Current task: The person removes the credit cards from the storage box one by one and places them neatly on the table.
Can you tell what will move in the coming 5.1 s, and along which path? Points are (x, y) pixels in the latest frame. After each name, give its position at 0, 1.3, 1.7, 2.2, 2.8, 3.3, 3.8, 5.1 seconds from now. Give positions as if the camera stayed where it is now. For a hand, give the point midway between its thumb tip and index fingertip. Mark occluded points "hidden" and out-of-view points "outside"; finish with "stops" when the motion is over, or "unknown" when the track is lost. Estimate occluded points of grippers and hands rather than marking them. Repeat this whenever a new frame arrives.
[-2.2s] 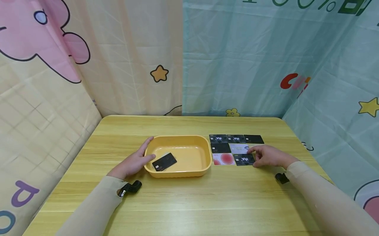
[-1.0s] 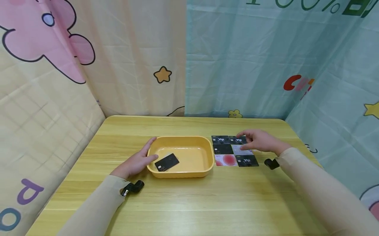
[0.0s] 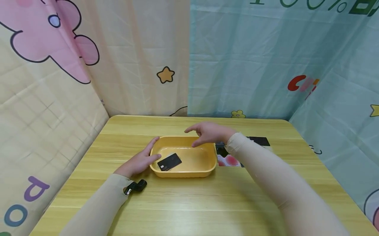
right hand: (187, 141) (170, 152) (171, 156) (172, 159) stops

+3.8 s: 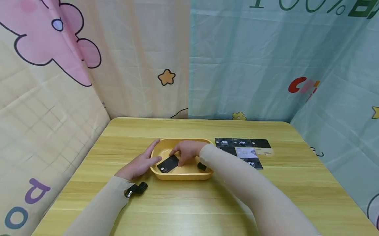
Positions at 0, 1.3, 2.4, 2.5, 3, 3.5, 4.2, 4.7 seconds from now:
plain black credit card: (168, 164) (167, 164) (167, 163) (167, 163) (168, 162) (172, 158) (176, 152) (185, 145)
right hand: (172, 163) (172, 162) (172, 160) (172, 160) (172, 159) (175, 155) (180, 149) (189, 143)

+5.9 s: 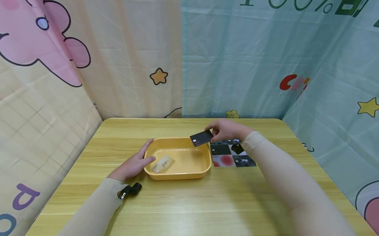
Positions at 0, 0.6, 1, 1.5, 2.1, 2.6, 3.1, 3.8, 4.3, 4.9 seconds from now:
plain black credit card: (202, 138) (230, 137) (245, 142) (260, 149) (264, 156) (265, 158) stops
right hand: (207, 137) (236, 137) (251, 142) (267, 151) (270, 158) (270, 159) (270, 160) (269, 161) (268, 162) (266, 157)

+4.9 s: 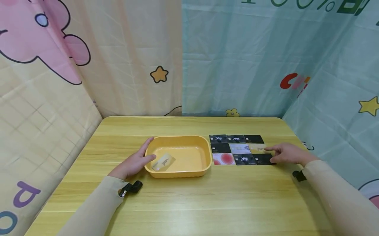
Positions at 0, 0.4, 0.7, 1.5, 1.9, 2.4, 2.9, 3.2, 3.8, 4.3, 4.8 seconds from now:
right hand: (266, 156) (251, 144) (240, 140) (207, 137) (194, 140) (181, 143) (174, 144) (170, 146) (166, 153) (166, 160) (165, 161)

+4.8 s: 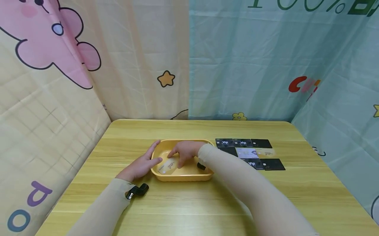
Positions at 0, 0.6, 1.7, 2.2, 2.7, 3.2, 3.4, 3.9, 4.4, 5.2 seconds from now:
gold VIP card: (169, 166) (168, 166) (168, 166) (168, 166) (167, 165) (170, 160) (171, 157) (178, 147) (193, 142) (235, 144)
right hand: (171, 164) (171, 163) (171, 163) (170, 163) (171, 163) (173, 158) (175, 155) (184, 148) (199, 142) (240, 146)

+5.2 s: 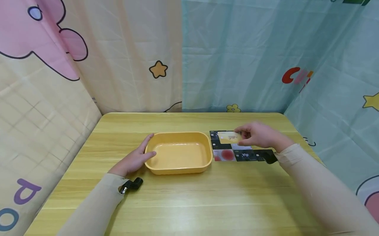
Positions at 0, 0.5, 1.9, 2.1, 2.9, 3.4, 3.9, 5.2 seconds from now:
gold VIP card: (229, 137) (230, 155) (227, 167) stops
right hand: (235, 139) (235, 157) (231, 169) (231, 169) (232, 170) (232, 169) (233, 167) (236, 152)

